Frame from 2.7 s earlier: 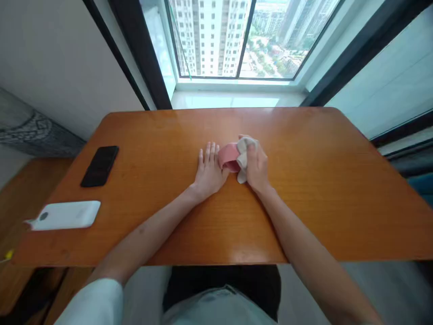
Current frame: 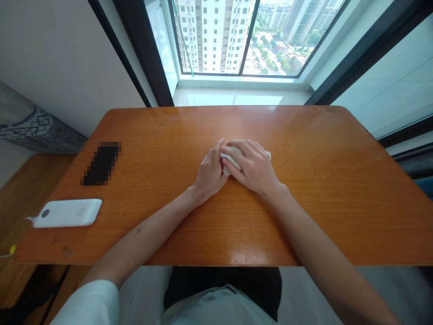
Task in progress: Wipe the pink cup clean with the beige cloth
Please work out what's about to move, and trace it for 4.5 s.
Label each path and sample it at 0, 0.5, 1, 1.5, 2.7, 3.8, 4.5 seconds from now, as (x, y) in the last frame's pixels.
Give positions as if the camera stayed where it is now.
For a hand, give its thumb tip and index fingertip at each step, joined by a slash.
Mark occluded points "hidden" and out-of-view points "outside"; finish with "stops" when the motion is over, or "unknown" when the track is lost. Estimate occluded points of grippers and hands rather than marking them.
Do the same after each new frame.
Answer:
beige cloth: (231, 162) (236, 158) (238, 157) (249, 162) (268, 144) (248, 158) (249, 163)
left hand: (228, 162)/(225, 140) (222, 162)/(225, 149) (223, 161)/(225, 150) (219, 163)/(223, 150) (219, 163)/(222, 150) (223, 159)/(220, 149) (226, 161)/(217, 139)
right hand: (225, 162)/(219, 152) (241, 149)/(228, 146) (244, 149)/(230, 146) (261, 140)/(244, 145) (290, 124)/(266, 125) (265, 130)/(249, 136) (258, 140)/(254, 161)

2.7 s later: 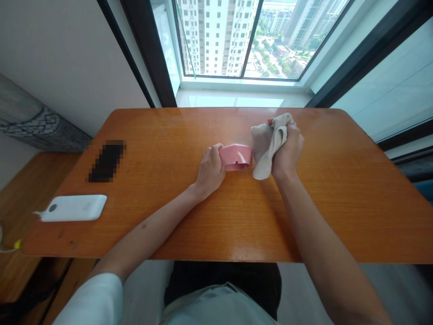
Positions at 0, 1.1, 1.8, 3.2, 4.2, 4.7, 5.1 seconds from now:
pink faceted cup: (235, 157) (232, 156) (235, 160) (222, 160) (220, 160) (220, 162) (219, 165)
beige cloth: (268, 144) (249, 157) (250, 163) (233, 162) (228, 161) stops
left hand: (220, 162)/(223, 150) (224, 159)/(222, 149) (228, 160)/(219, 139) (223, 155)/(227, 146) (219, 145)/(223, 147) (223, 147)/(223, 143) (221, 147)/(218, 157)
right hand: (289, 125)/(266, 126) (265, 131)/(249, 136) (259, 140)/(255, 160) (233, 154)/(224, 143) (229, 155)/(222, 142) (228, 157)/(219, 145) (227, 159)/(217, 147)

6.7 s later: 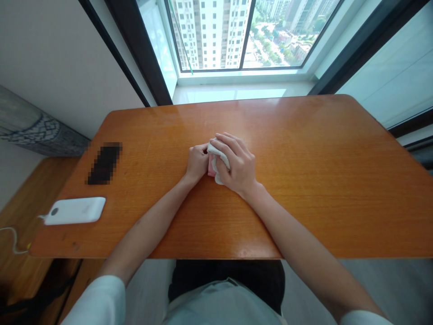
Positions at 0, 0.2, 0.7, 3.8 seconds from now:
pink faceted cup: (213, 163) (215, 162) (214, 167) (230, 167)
beige cloth: (219, 162) (224, 161) (221, 160) (234, 137)
left hand: (218, 144)/(210, 159) (220, 145)/(217, 147) (217, 144)/(210, 159) (222, 159)/(212, 166)
right hand: (219, 157)/(209, 143) (223, 154)/(212, 142) (221, 157)/(209, 142) (240, 138)/(217, 126)

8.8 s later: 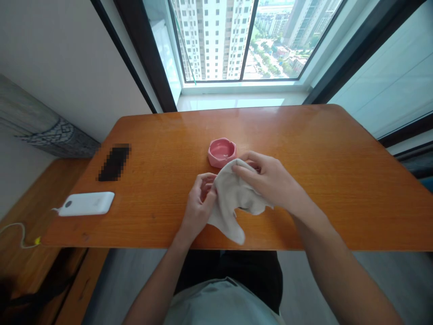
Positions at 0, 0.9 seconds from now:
left hand: (221, 187)/(218, 177) (216, 222)/(214, 215)
right hand: (232, 167)/(234, 173) (254, 165)/(256, 167)

